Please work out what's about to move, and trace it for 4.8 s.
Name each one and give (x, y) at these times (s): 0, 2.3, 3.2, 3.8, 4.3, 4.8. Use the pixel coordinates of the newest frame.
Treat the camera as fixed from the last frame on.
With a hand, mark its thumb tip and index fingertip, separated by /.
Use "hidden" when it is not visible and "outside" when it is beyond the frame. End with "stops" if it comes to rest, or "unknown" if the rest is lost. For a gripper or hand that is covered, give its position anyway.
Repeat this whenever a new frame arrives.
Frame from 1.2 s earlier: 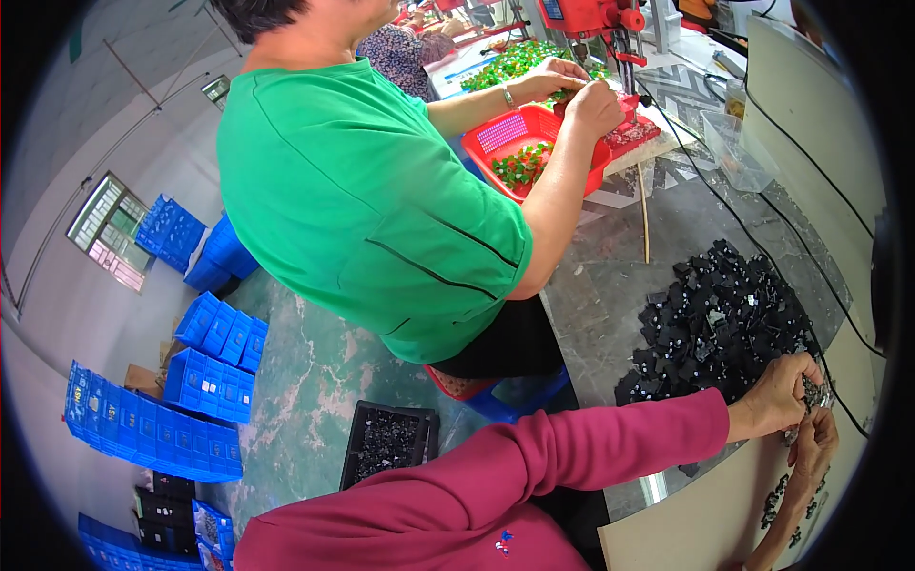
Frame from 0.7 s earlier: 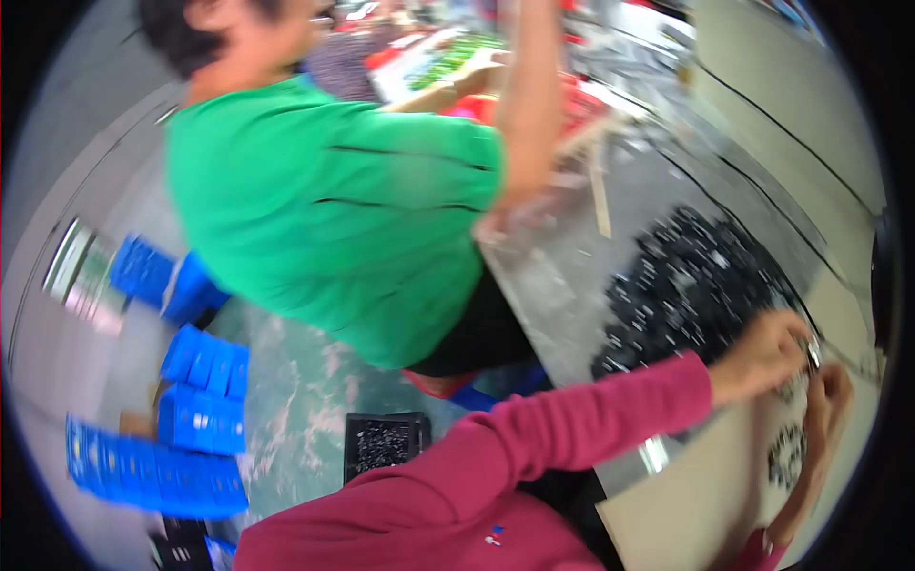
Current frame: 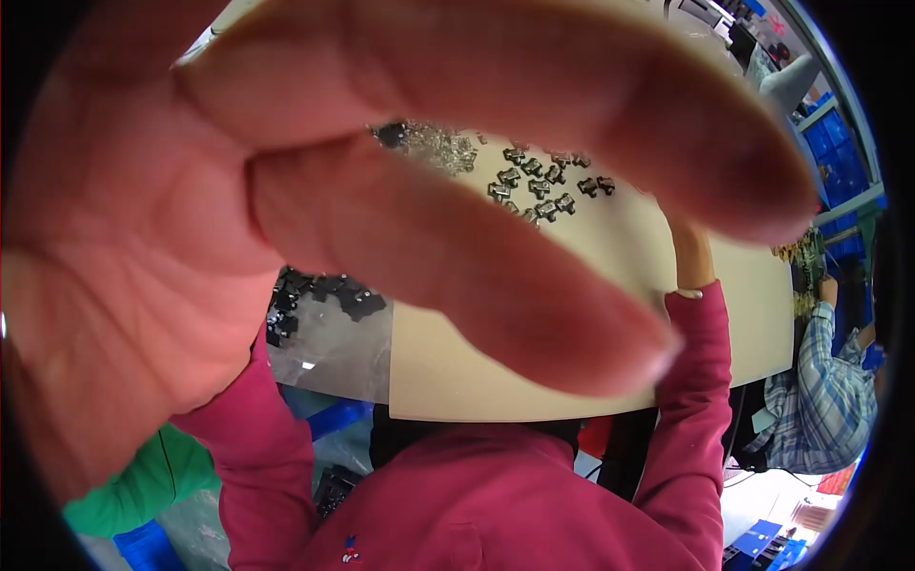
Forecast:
black plastic housing: hidden hidden (368, 244) (434, 185) (439, 191) (453, 195)
left hand: (86, 75)/outside (236, 160)/(235, 137) (380, 255)/(381, 232) (453, 195)/(457, 170) (465, 202)/(468, 172) (468, 205)/(468, 202)
right hand: (624, 152)/(624, 164) (509, 150)/(510, 150) (495, 154)/(504, 162) (512, 172)/(510, 182) (504, 177)/(503, 180) (498, 192)/(499, 187)

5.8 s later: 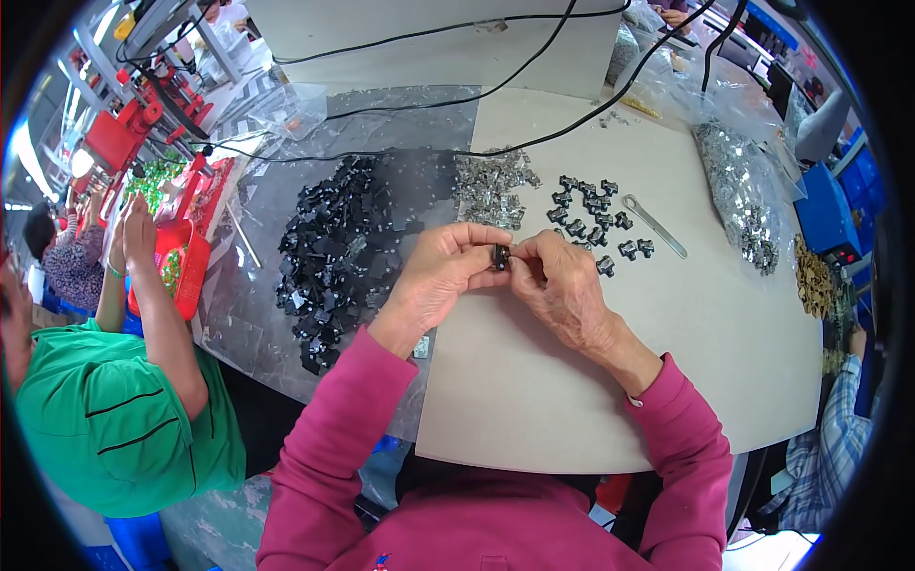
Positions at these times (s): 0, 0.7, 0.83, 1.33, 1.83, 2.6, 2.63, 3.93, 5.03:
right hand: (520, 264)/(525, 257) (518, 262)/(528, 253) (522, 259)/(530, 251) (523, 259)/(530, 254) (527, 254)/(531, 249) (532, 248)/(537, 245) (530, 251)/(536, 246) (521, 255)/(525, 248) (527, 267)/(524, 273)

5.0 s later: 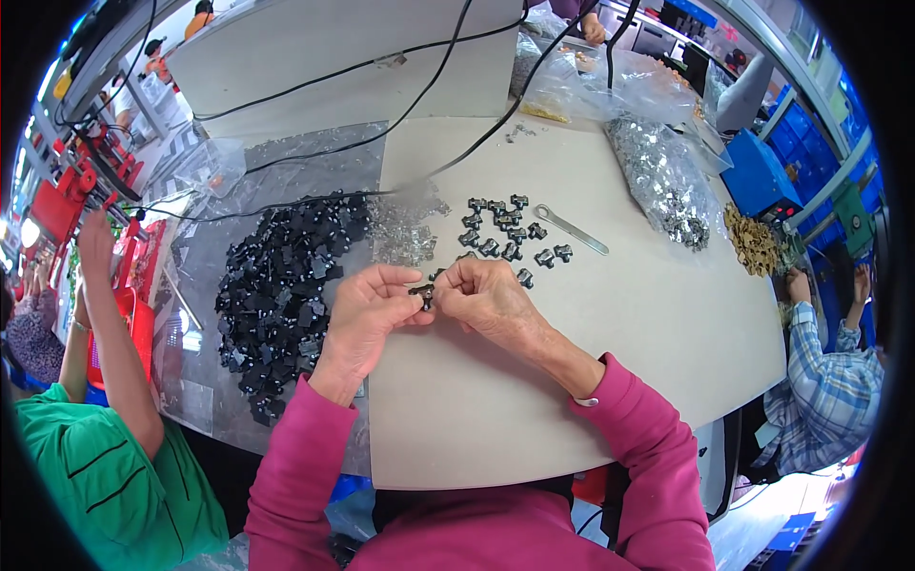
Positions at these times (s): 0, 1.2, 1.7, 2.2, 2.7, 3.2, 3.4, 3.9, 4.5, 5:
black plastic housing: (356, 387) (356, 387) (356, 387) (356, 387) (355, 384) (395, 370) (395, 366) (397, 374) (356, 283) (411, 268)
left hand: (417, 300)/(419, 279) (351, 265)/(355, 256) (351, 278)/(355, 265) (351, 300)/(354, 289) (356, 388)/(354, 375) (382, 377)/(387, 363) (374, 387)/(375, 367) (402, 383)/(397, 363) (357, 295)/(356, 271) (412, 275)/(415, 255)
right hand: (442, 296)/(442, 302) (509, 231)/(513, 233) (433, 267)/(421, 261) (427, 293)/(417, 286) (448, 311)/(447, 304) (451, 322)/(447, 317) (445, 324)/(437, 319) (377, 324)/(381, 320) (451, 369)/(446, 363) (451, 336)/(444, 326)

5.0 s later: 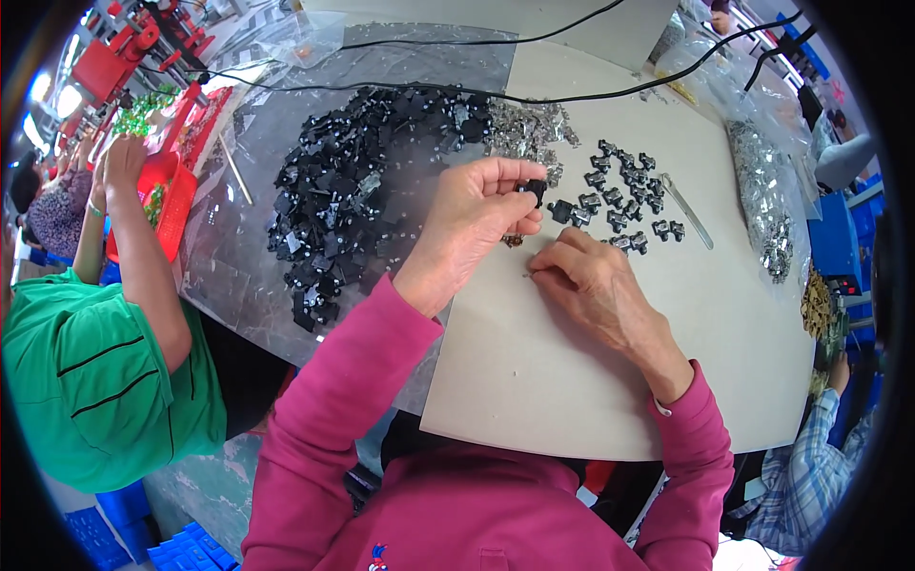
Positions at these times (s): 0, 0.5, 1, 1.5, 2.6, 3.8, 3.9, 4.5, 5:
black plastic housing: (535, 190) (538, 201) (541, 205) (562, 223) (562, 225) (667, 247) (669, 268) (662, 272) (662, 272)
small metal clip: (528, 274) (542, 257) (545, 257) (562, 228) (559, 234) hidden hidden hidden hidden
left hand: (535, 198)/(540, 177) (539, 210)/(540, 187) (544, 220)/(540, 194) (558, 242)/(560, 208) (552, 231)/(553, 217) (530, 195)/(527, 165) (510, 181)/(507, 156) (480, 177)/(481, 164) (448, 183)/(446, 175)
right hand: (551, 278)/(549, 266) (573, 267)/(575, 260) (566, 257)/(568, 255) (570, 235)/(580, 231) (573, 246)/(578, 237) (672, 251)/(668, 260) (683, 262)/(682, 272) (648, 193)/(634, 184) (562, 219)/(557, 210)

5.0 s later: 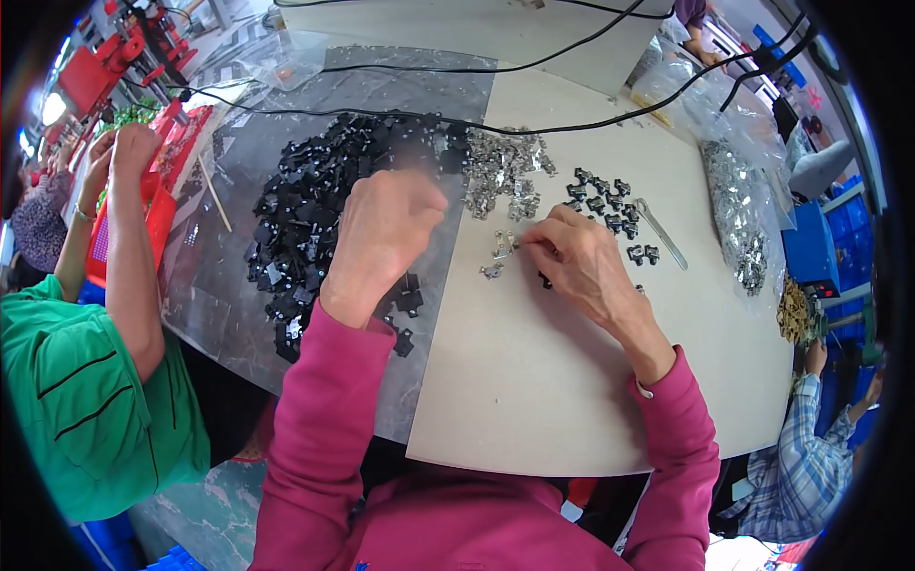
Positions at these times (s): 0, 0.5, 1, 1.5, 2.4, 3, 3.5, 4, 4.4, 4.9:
black plastic housing: hidden hidden hidden (511, 252) (513, 263) (506, 261) (512, 267) (599, 294) hidden hidden
small metal clip: hidden (513, 231) (488, 267) (522, 250) (513, 266) (506, 263) (512, 268) hidden hidden hidden
left hand: (428, 213)/(426, 204) (391, 272)/(396, 261) (413, 313)/(412, 297) (503, 266)/(503, 244) (507, 283)/(509, 249) (495, 261)/(494, 245) (499, 264)/(499, 248) (495, 238)/(490, 219) (441, 227)/(438, 214) (368, 301)/(374, 289)
right hand: (541, 247)/(535, 238) (534, 243)/(538, 239) (510, 269)/(514, 265) (536, 262)/(542, 259) (525, 276)/(536, 272) (527, 267)/(533, 258) (532, 266)/(526, 271) (612, 281)/(612, 287) (584, 274)/(582, 269) (515, 235)/(508, 230)

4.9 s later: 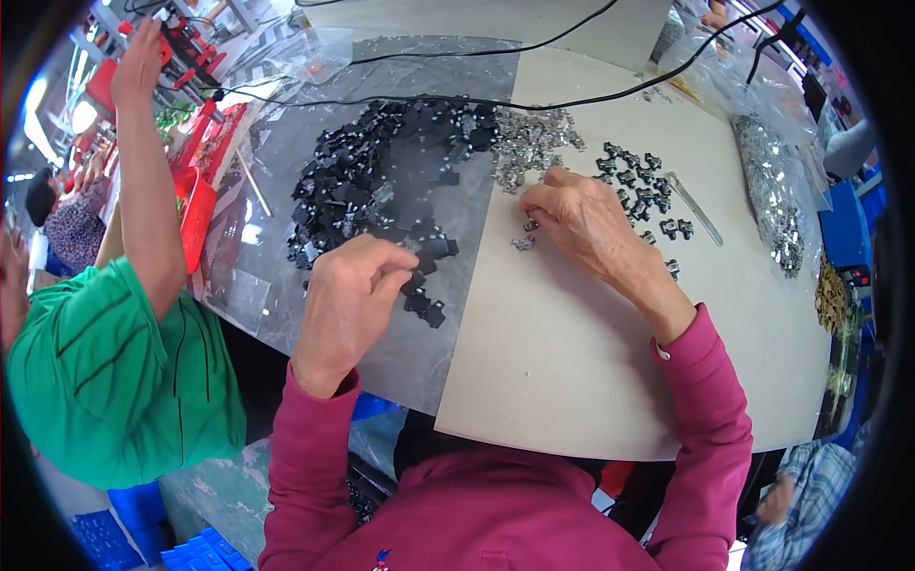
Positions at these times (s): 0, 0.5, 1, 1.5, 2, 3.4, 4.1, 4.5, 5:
black plastic housing: hidden hidden (462, 261) (473, 249) (529, 204) (542, 210) (535, 215) (532, 216) (546, 224)
left hand: (400, 273)/(405, 261) (431, 249)/(441, 233) (438, 240)/(440, 233) (464, 258)/(470, 241) (516, 196)/(524, 200) (536, 221)/(543, 198) (533, 224)/(535, 208) (525, 215)/(527, 204) (536, 221)/(539, 210)
right hand: (544, 210)/(538, 205) (545, 202)/(543, 198) (546, 218)/(550, 221) (542, 233)/(543, 237) (552, 222)/(559, 224) (560, 220)/(574, 222) (557, 222)/(568, 223) (556, 218)/(553, 223) (580, 226)/(576, 232)

